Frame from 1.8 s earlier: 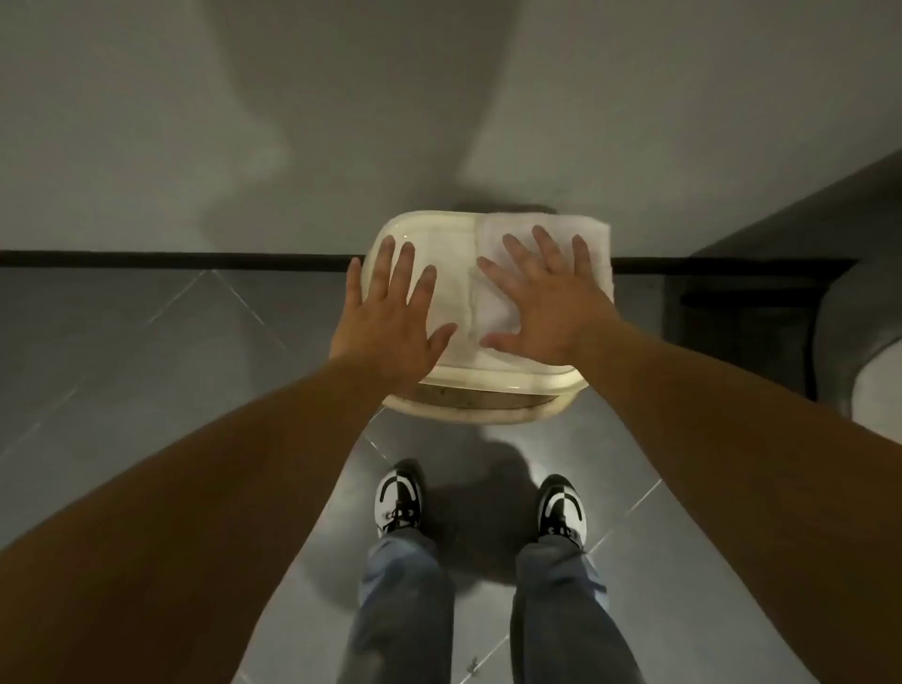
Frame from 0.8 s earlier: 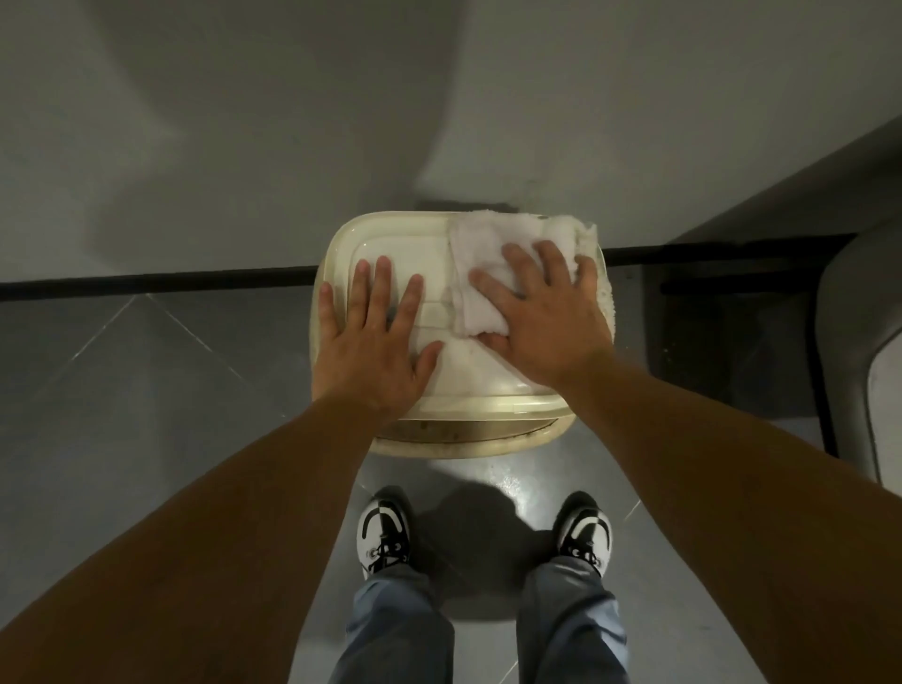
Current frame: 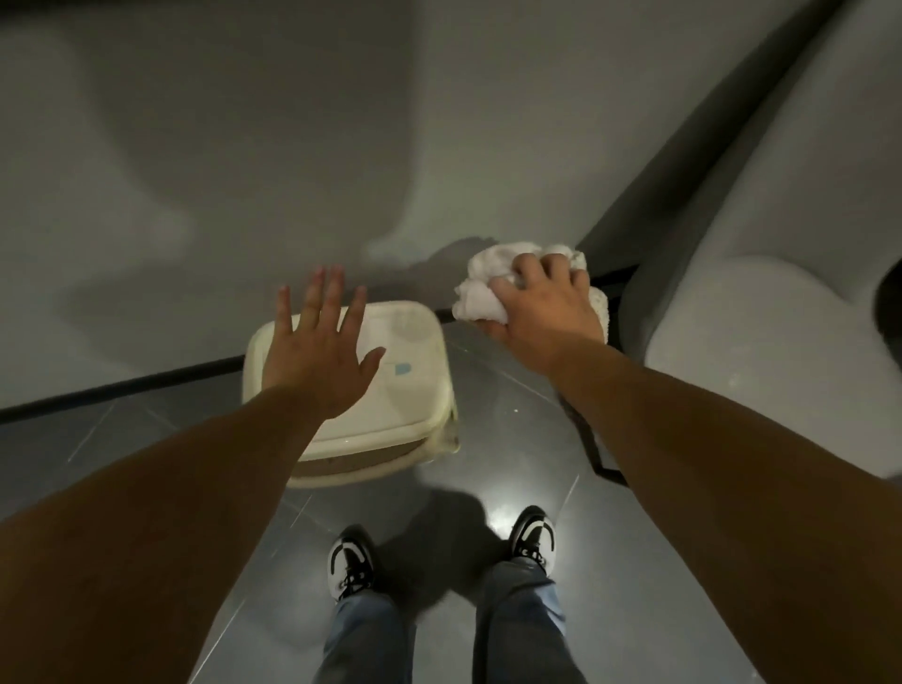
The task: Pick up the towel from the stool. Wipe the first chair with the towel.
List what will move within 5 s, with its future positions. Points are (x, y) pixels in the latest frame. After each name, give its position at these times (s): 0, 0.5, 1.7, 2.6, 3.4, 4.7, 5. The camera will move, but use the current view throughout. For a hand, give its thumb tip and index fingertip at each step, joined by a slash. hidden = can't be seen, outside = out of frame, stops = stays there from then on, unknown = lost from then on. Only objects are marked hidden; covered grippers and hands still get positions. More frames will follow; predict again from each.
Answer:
white towel: (528, 292) outside (814, 289) (739, 291) (720, 283) (736, 363) (752, 396)
left hand: (381, 340)/(354, 282) (769, 342)/(757, 268) (747, 361)/(723, 320) (707, 378)/(697, 337) (701, 364)/(679, 331) (668, 312)/(622, 312) (668, 313)/(626, 316)
right hand: (482, 318)/(495, 287) (865, 305)/(876, 282) (792, 285)/(811, 249) (716, 307)/(720, 262) (707, 294)/(708, 264) (734, 389)/(710, 342) (747, 426)/(744, 360)

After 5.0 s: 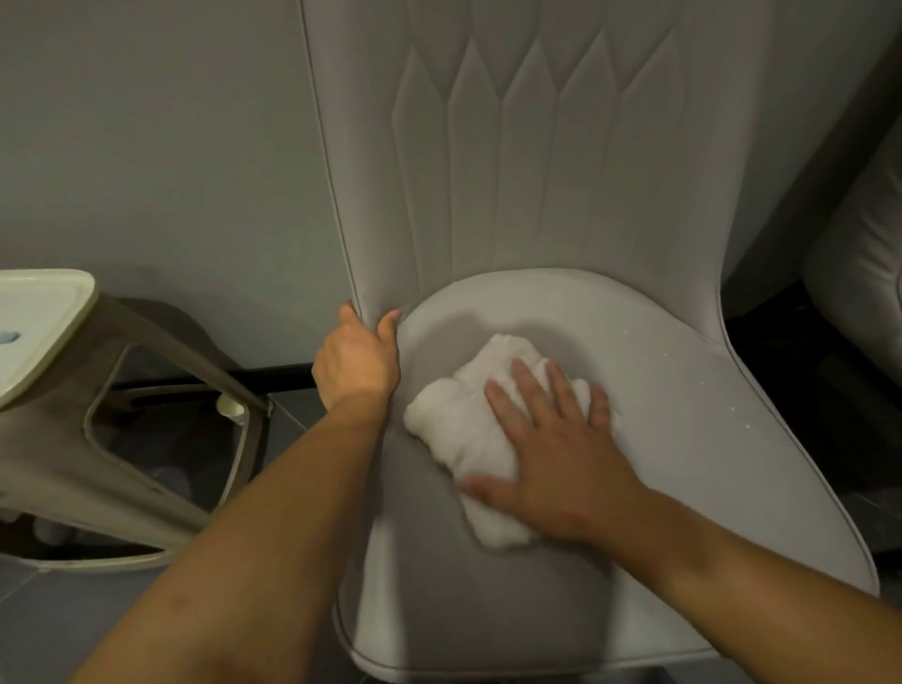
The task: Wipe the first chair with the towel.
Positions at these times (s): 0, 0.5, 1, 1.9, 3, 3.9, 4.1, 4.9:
white towel: (496, 434) (489, 301) (498, 348) (563, 340) (720, 486) (473, 456) (480, 453) (406, 596)
left hand: (390, 306)/(348, 315) (381, 357)/(337, 339) (398, 389)/(347, 381) (395, 391)/(353, 401) (394, 387)/(346, 394) (338, 396)/(339, 411) (244, 347)/(253, 371) (321, 312)/(274, 296)
right hand: (465, 479)/(491, 376) (450, 300)/(470, 268) (469, 380)/(484, 317) (505, 346)/(524, 300) (666, 503)/(686, 423) (416, 490)/(430, 414) (422, 484)/(438, 408) outside/(357, 551)

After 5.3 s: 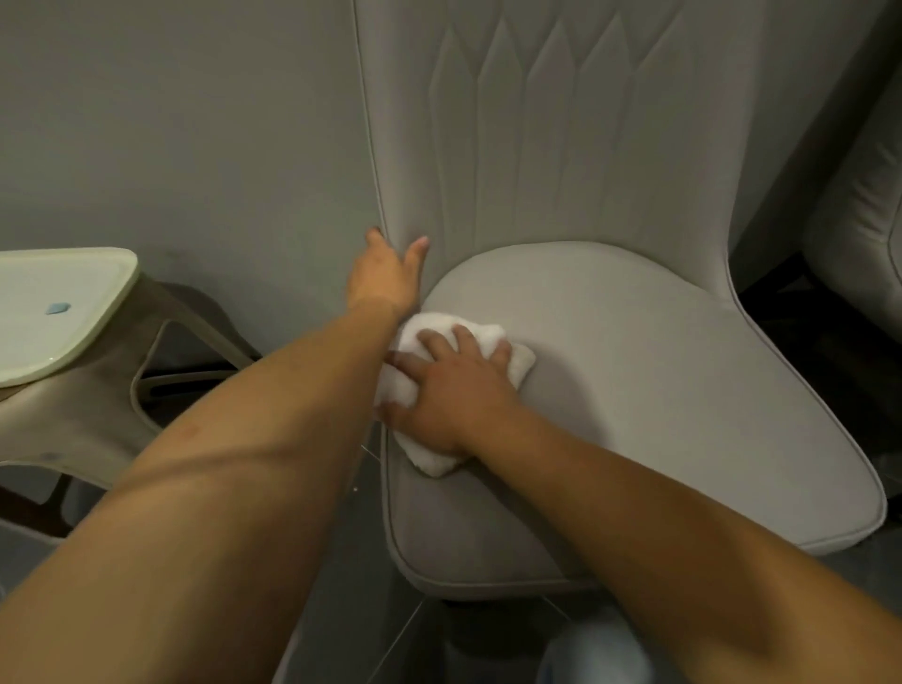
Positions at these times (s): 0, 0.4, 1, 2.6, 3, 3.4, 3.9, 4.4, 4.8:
white towel: (451, 384) (421, 436) (505, 316) (404, 180) (395, 166) (466, 50) outside outside outside
left hand: (420, 237)/(375, 239) (413, 236)/(370, 234) (413, 241)/(385, 260) (401, 304)/(395, 328) (404, 304)/(396, 331) (403, 300)/(376, 300) (400, 307)/(379, 310) (400, 304)/(389, 318) (399, 303)/(390, 318)
right hand: (374, 398)/(384, 351) (381, 503)/(368, 429) (469, 315)/(482, 287) (356, 194)/(398, 122) (353, 212)/(350, 124) unknown

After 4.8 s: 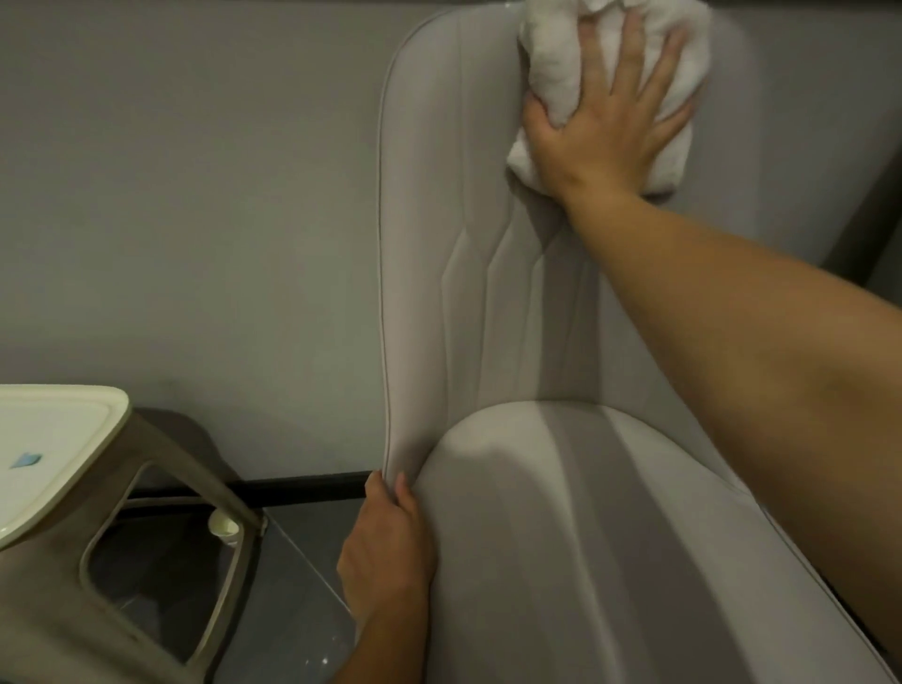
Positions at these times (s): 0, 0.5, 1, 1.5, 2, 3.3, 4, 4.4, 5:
white towel: (612, 92) (511, 120) (561, 222) (523, 238) (591, 287) (634, 381) (594, 451) (508, 442) (579, 432)
left hand: (397, 477)/(386, 484) (395, 475)/(386, 482) (394, 476)/(382, 479) (394, 476)/(388, 490) (394, 477)/(383, 484) (393, 477)/(383, 490) (394, 482)/(390, 505) (394, 478)/(387, 497) (393, 478)/(383, 496)
right hand: (533, 99)/(589, 24) (487, 190)/(466, 94) (488, 240)/(547, 185) (513, 302)/(483, 240) (517, 299)/(579, 254) (615, 433)/(592, 377) (558, 448)/(564, 445) (457, 461)/(459, 423) (535, 425)/(563, 408)

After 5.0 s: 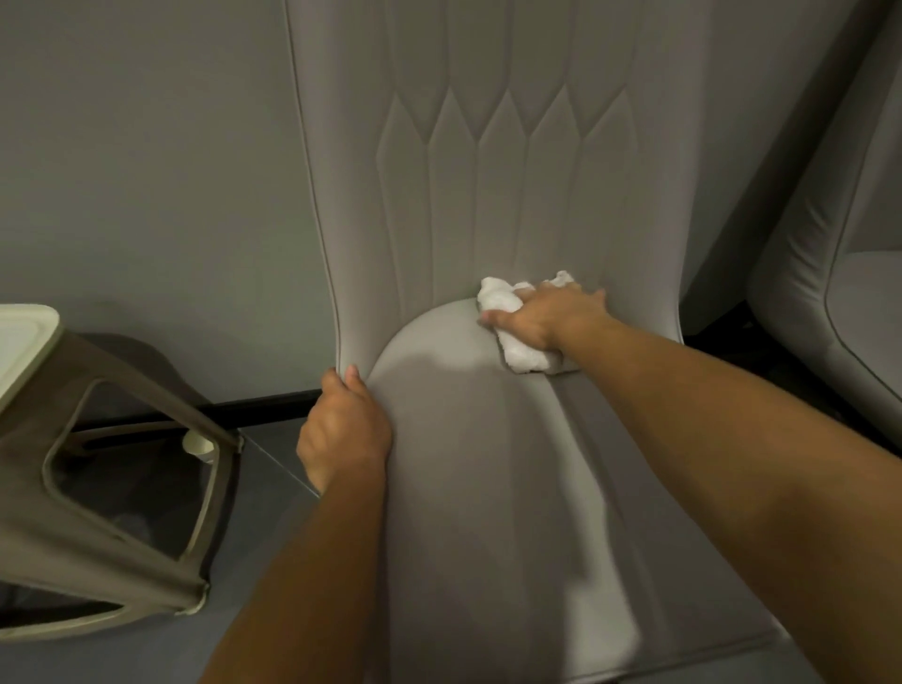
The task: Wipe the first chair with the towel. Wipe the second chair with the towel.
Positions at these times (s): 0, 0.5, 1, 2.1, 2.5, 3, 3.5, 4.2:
white towel: (530, 320) (545, 378) (587, 477) hidden hidden hidden outside outside
left hand: (346, 370)/(341, 390) (348, 370)/(344, 396) (371, 424)/(366, 408) unknown
right hand: (486, 314)/(516, 301) (487, 389)/(507, 351) (514, 441)/(546, 451) unknown

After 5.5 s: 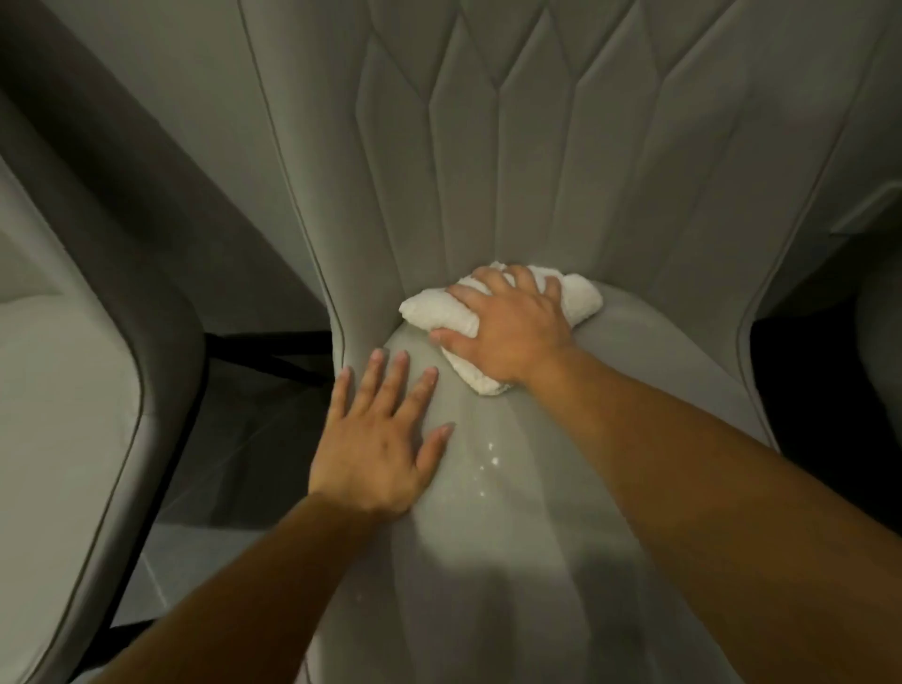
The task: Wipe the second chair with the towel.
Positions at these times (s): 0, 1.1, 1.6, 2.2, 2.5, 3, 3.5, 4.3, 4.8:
white towel: (496, 319) (415, 59) (388, 8) outside outside outside outside outside outside
left hand: (445, 421)/(427, 363) (376, 303)/(343, 332) (351, 294)/(344, 330) (346, 291)/(346, 313) (322, 166)/(268, 157) (316, 123)/(298, 160) (308, 119)/(297, 179) stops
right hand: (434, 327)/(451, 288) (333, 84)/outside (343, 123)/outside (228, 52)/outside outside (243, 58)/outside outside outside (575, 37)/outside

